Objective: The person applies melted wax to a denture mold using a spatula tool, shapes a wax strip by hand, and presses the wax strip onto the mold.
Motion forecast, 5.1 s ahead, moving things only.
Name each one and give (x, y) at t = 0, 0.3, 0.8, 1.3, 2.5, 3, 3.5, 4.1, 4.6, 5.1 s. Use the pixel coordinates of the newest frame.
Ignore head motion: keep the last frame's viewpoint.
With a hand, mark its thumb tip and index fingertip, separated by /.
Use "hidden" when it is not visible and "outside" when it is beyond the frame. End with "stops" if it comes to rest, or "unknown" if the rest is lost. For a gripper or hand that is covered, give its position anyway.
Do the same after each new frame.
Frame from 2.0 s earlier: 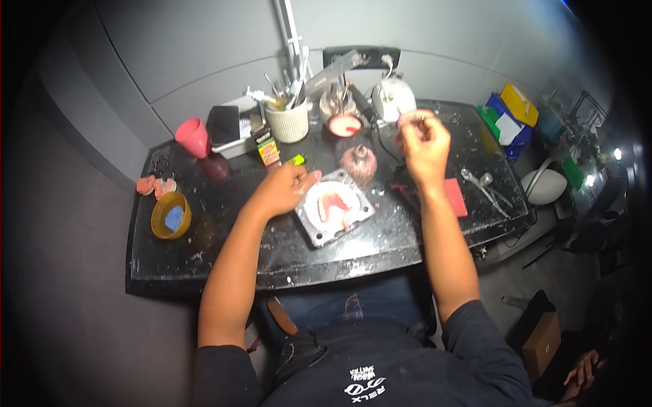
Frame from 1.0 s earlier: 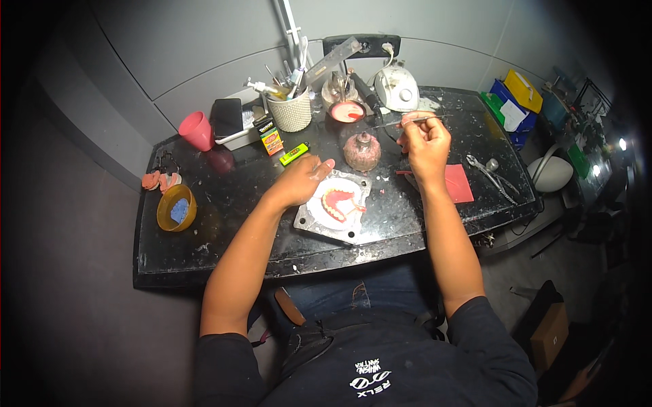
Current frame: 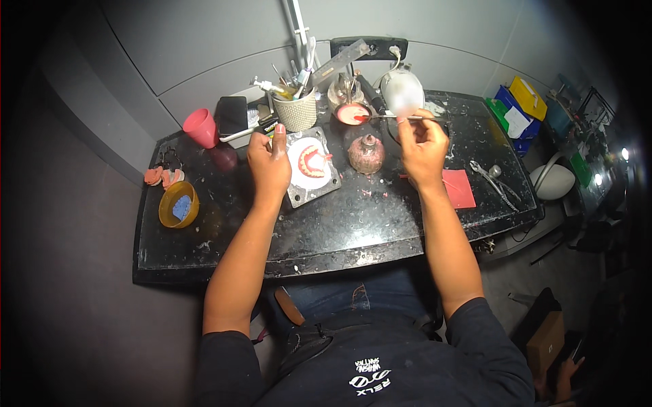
metal wax spatula: (405, 117) (412, 130) (373, 152) (369, 155) (367, 163) (398, 117) (379, 151) (365, 159) (417, 117) (403, 120)
right hand: (400, 116)/(401, 114) (413, 125)/(415, 124) (371, 150)/(372, 148) (358, 158)/(361, 155) (353, 164)/(355, 161) (397, 115)/(398, 113) (374, 146)/(375, 144) (353, 162)/(358, 162) (405, 115)/(405, 115) (399, 119)/(399, 118)

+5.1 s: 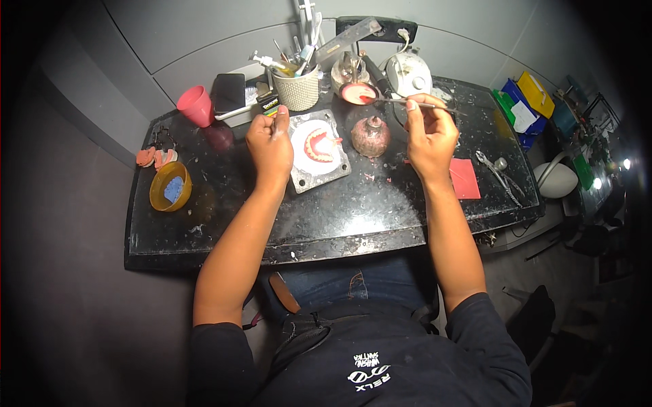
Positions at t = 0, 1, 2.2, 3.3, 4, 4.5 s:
metal flask with wax denture mold: (316, 150) (316, 149) (315, 162) (310, 164) stops
metal wax spatula: (413, 103) (370, 142) (375, 137) (403, 129) stops
left hand: (284, 105)/(280, 127) (284, 105)/(280, 127) (293, 120)/(284, 140) (248, 83)/(237, 70) (242, 71)/(226, 66) (244, 75)/(228, 68)
right hand: (408, 102)/(407, 101) (360, 145)/(361, 139) (375, 135)/(373, 135) (391, 130)/(395, 134) stops

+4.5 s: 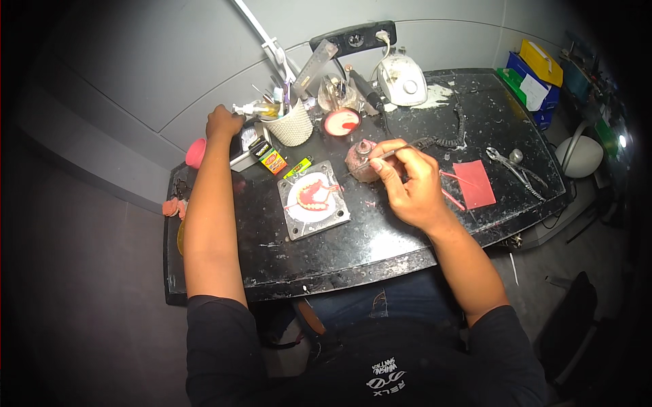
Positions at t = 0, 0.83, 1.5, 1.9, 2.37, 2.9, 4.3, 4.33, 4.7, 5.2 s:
metal flask with wax denture mold: (313, 199) (313, 199) (313, 199) (313, 199) (313, 199) (313, 199) (316, 201) (315, 202) (327, 205) (328, 209)
metal wax spatula: (387, 154) (389, 153) (390, 153) (390, 153) (384, 153) (390, 152) (414, 126) (415, 126) (399, 149) (371, 175)
dark smartphone: hidden hidden (245, 119) (222, 108) (232, 113) (246, 116) (239, 121) stops
left hand: (244, 115)/(228, 111) (244, 115)/(225, 111) (252, 120)/(234, 107) (207, 85)/(204, 78) (202, 112)/(198, 106) (224, 108)/(223, 110) (277, 170)/(279, 179) (280, 171)/(282, 181) (294, 183)/(286, 202) (296, 190)/(283, 208)
right hand: (379, 160)/(380, 159) (379, 158)/(380, 158) (383, 155)/(384, 154) (386, 153)/(389, 157) (377, 155)/(380, 156) (387, 150)/(388, 150) (419, 122)/(417, 116) (419, 123)/(417, 117) (402, 146)/(400, 139) (371, 177)/(371, 168)

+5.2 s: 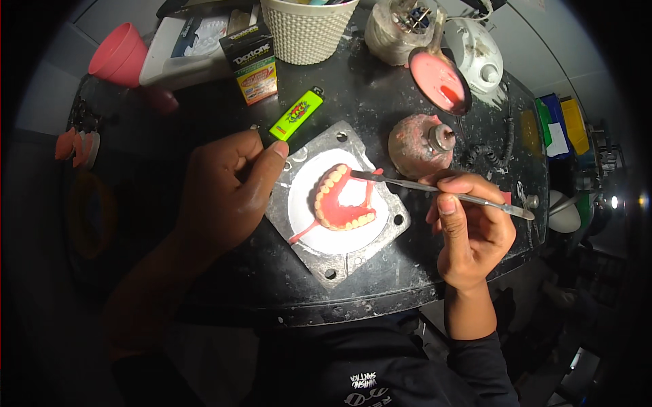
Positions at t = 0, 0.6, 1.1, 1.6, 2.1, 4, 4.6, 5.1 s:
metal wax spatula: (444, 192) (442, 198) (551, 168) (528, 137) (535, 141) (445, 212) (448, 203) (453, 203)
right hand: (444, 196)/(446, 180) (441, 201)/(446, 185) (567, 180)/(568, 153) (537, 145)/(542, 129) (545, 149)/(548, 134) (426, 213)/(433, 199) (436, 202)/(443, 189) (435, 199)/(445, 189)

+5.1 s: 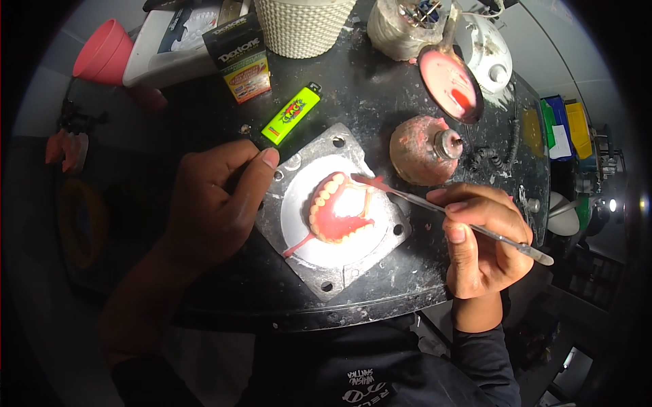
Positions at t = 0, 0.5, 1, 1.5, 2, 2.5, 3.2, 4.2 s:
metal wax spatula: (458, 218) (455, 220) (540, 175) (538, 178) (535, 176) (535, 177) (533, 177) (470, 213)
right hand: (439, 212)/(451, 203) (442, 216)/(454, 207) (546, 180)/(554, 165) (543, 180)/(549, 165) (538, 178)/(546, 163) (540, 180)/(546, 164) (547, 196)/(549, 170) (463, 212)/(473, 200)

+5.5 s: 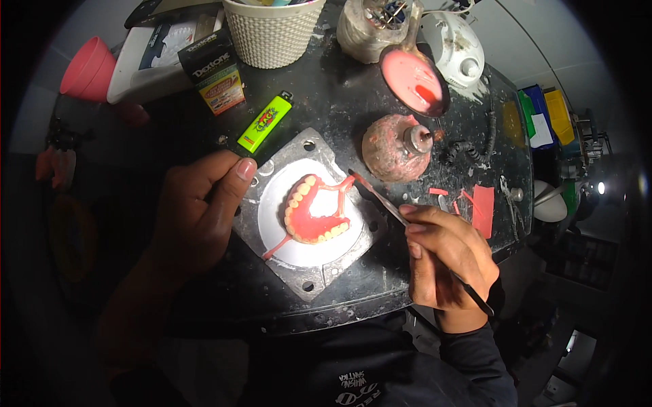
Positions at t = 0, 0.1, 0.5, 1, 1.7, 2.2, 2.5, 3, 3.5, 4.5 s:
metal flask with wax denture mold: (309, 213) (308, 213) (309, 213) (309, 213) (310, 214) (305, 222) (306, 222) (312, 234) stops
metal wax spatula: (420, 236) (417, 237) (415, 243) (415, 246) (435, 239) (490, 165) (478, 154) (449, 180) (407, 210) (414, 205)
left hand: (247, 160)/(231, 194) (246, 159)/(230, 194) (246, 159)/(231, 191) (248, 159)/(230, 192) (246, 159)/(231, 191) (252, 158)/(244, 185) (250, 156)/(250, 180) (260, 185)/(281, 171) stops
right hand: (408, 235)/(412, 223) (408, 238)/(411, 224) (404, 240)/(409, 230) (406, 243)/(406, 231) (424, 241)/(423, 231) (514, 182)/(505, 160) (503, 167)/(492, 148) (475, 179)/(461, 166) (436, 195)/(422, 193) (441, 193)/(426, 188)

